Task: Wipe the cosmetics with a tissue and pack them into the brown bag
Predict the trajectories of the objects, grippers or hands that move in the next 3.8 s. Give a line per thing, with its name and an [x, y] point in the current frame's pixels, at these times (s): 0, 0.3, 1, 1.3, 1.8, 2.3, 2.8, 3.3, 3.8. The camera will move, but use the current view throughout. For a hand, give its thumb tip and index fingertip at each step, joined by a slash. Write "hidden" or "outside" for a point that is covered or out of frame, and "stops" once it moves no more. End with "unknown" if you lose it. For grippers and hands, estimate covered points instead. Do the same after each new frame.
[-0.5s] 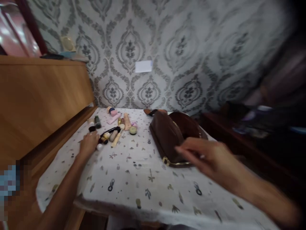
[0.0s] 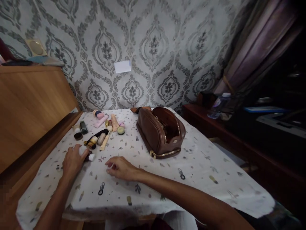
dark red bottle with white cap: [88, 155] [98, 159] [114, 157] [114, 157] [107, 156] [107, 154] [112, 150] [116, 147] [117, 147]
white tissue: [82, 150] [92, 152] [97, 149] [99, 148] [103, 146] [104, 147] [108, 147] [113, 147] [113, 146]
left hand: [87, 148]/[81, 147] [96, 151]/[92, 148] [114, 148]/[114, 149] [115, 148]/[115, 150] [103, 143]/[106, 142] [103, 145]/[106, 145] [116, 141]/[116, 146] [119, 149]/[116, 146] [119, 147]/[114, 148]
right hand: [107, 173]/[104, 166] [107, 169]/[105, 161] [117, 160]/[115, 159] [117, 160]/[116, 159] [116, 161]/[115, 159] [114, 154]/[116, 152] [116, 150]/[117, 146] [123, 143]/[123, 140] [121, 142]/[123, 142]

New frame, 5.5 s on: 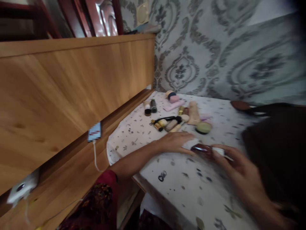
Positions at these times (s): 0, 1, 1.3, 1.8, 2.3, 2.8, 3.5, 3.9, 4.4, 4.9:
dark red bottle with white cap: [204, 151] [212, 154] [216, 156] [206, 153] [217, 155] [208, 150] [211, 151] [217, 156] [207, 151] [210, 149]
white tissue: [190, 144] [214, 139] [216, 150] [194, 144] [211, 150] [189, 140] [201, 141] [212, 151] [190, 141] [187, 141]
left hand: [198, 156]/[196, 144] [224, 137]/[215, 138] [225, 149]/[219, 151] [207, 144]/[199, 144] [222, 146]/[218, 148] [205, 140]/[199, 141] [211, 143]/[206, 144] [224, 153]/[219, 151] [207, 141]/[195, 143] [201, 137]/[186, 139]

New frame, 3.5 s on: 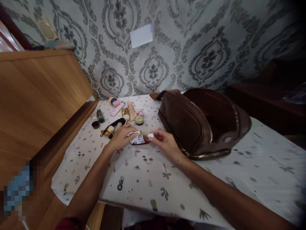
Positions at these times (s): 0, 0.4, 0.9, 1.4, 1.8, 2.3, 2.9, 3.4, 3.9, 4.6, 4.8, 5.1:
dark red bottle with white cap: [142, 139] [144, 141] [140, 140] [142, 137] [143, 136] [146, 138] [148, 137] [144, 136] [146, 137] stops
white tissue: [134, 135] [141, 139] [128, 139] [128, 139] [131, 137] [142, 137] [144, 139] [135, 136] [142, 138] [137, 136] [143, 134] [144, 135]
left hand: [139, 133]/[139, 134] [145, 137]/[145, 136] [136, 133]/[133, 138] [134, 131]/[128, 137] [136, 131]/[133, 136] [144, 134]/[145, 131] [147, 137]/[149, 131] [136, 129]/[136, 132] [144, 134]/[144, 130] [138, 131]/[140, 128] [144, 134]/[145, 127] [145, 135]/[147, 128]
right hand: [148, 138]/[149, 136] [147, 142]/[146, 139] [147, 140]/[147, 136] [150, 137]/[151, 135] [149, 135]/[154, 136] [148, 139]/[150, 137] [148, 139]/[149, 137] [149, 139]/[150, 135] [149, 139]/[149, 137] [152, 133]/[153, 132] [148, 138]/[149, 134] [148, 138]/[150, 136]

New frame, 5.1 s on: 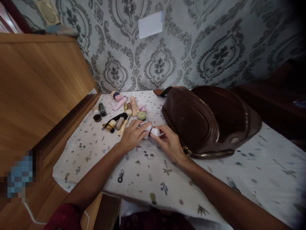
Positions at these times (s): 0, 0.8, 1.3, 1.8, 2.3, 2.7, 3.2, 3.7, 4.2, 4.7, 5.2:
dark red bottle with white cap: [151, 132] [150, 131] [155, 134] [149, 133] [148, 134] [150, 135] [148, 139] [150, 145] [146, 146] [149, 146] [150, 148]
white tissue: [147, 130] [142, 132] [151, 135] [140, 135] [140, 137] [139, 136] [139, 136] [139, 136] [135, 148] [151, 138] [151, 143]
left hand: [148, 131]/[151, 123] [143, 127]/[144, 127] [151, 135]/[157, 133] [139, 134]/[143, 131] [139, 133]/[145, 130] [147, 138]/[152, 127] [147, 138]/[145, 127] [142, 140]/[147, 137] [142, 128]/[142, 130] [145, 134]/[146, 133] [146, 138]/[147, 137]
right hand: [151, 134]/[153, 132] [155, 130]/[153, 126] [155, 130]/[153, 131] [155, 129]/[154, 131] [153, 131]/[154, 134] [152, 133]/[152, 134] [148, 138]/[144, 136] [148, 138]/[150, 142] [143, 148]/[144, 147] [150, 142]/[149, 138] [153, 133]/[150, 133]

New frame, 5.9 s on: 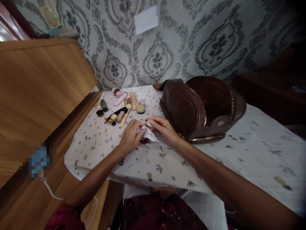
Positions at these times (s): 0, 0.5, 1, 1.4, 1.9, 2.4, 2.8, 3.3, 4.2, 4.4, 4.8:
dark red bottle with white cap: [146, 135] [149, 130] [146, 129] [147, 129] [145, 129] [145, 123] [145, 121] [148, 113] [227, 76] [225, 81] [225, 93]
white tissue: [149, 134] [147, 139] [142, 138] [140, 133] [138, 129] [136, 121] [133, 117] [143, 121] [162, 130] stops
left hand: [145, 129]/[145, 129] [144, 135]/[143, 132] [139, 135]/[137, 131] [138, 134]/[139, 128] [135, 130]/[138, 123] [136, 125]/[135, 115] [135, 118]/[137, 122] [152, 118]/[151, 126] [163, 132]/[154, 138] stops
right hand: [148, 121]/[146, 122] [149, 121]/[149, 122] [149, 123]/[149, 121] [150, 121]/[150, 122] [150, 120]/[153, 126] [150, 118]/[152, 124] [151, 119]/[154, 123] [156, 120]/[158, 119] [239, 69]/[232, 73] [240, 70]/[233, 74] [237, 87]/[243, 93]

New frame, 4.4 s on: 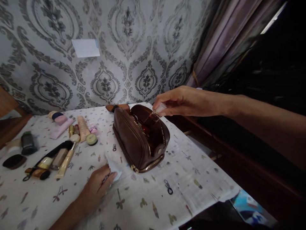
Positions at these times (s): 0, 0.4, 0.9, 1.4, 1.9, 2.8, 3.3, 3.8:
dark red bottle with white cap: [152, 118] [155, 125] [152, 131] [152, 133] stops
white tissue: [114, 169] [114, 169] [113, 166] [114, 168] [114, 169] [114, 169] [114, 168] [98, 164]
left hand: [115, 172]/[107, 185] [115, 172]/[108, 185] [115, 172]/[108, 185] [115, 172]/[107, 185] [115, 173]/[108, 185] [114, 174]/[107, 186] [114, 174]/[106, 186] [105, 164]/[100, 171]
right hand: [158, 115]/[156, 115] [160, 124]/[164, 129] [155, 127]/[162, 131] [156, 128]/[158, 132] [156, 130]/[155, 134] unknown

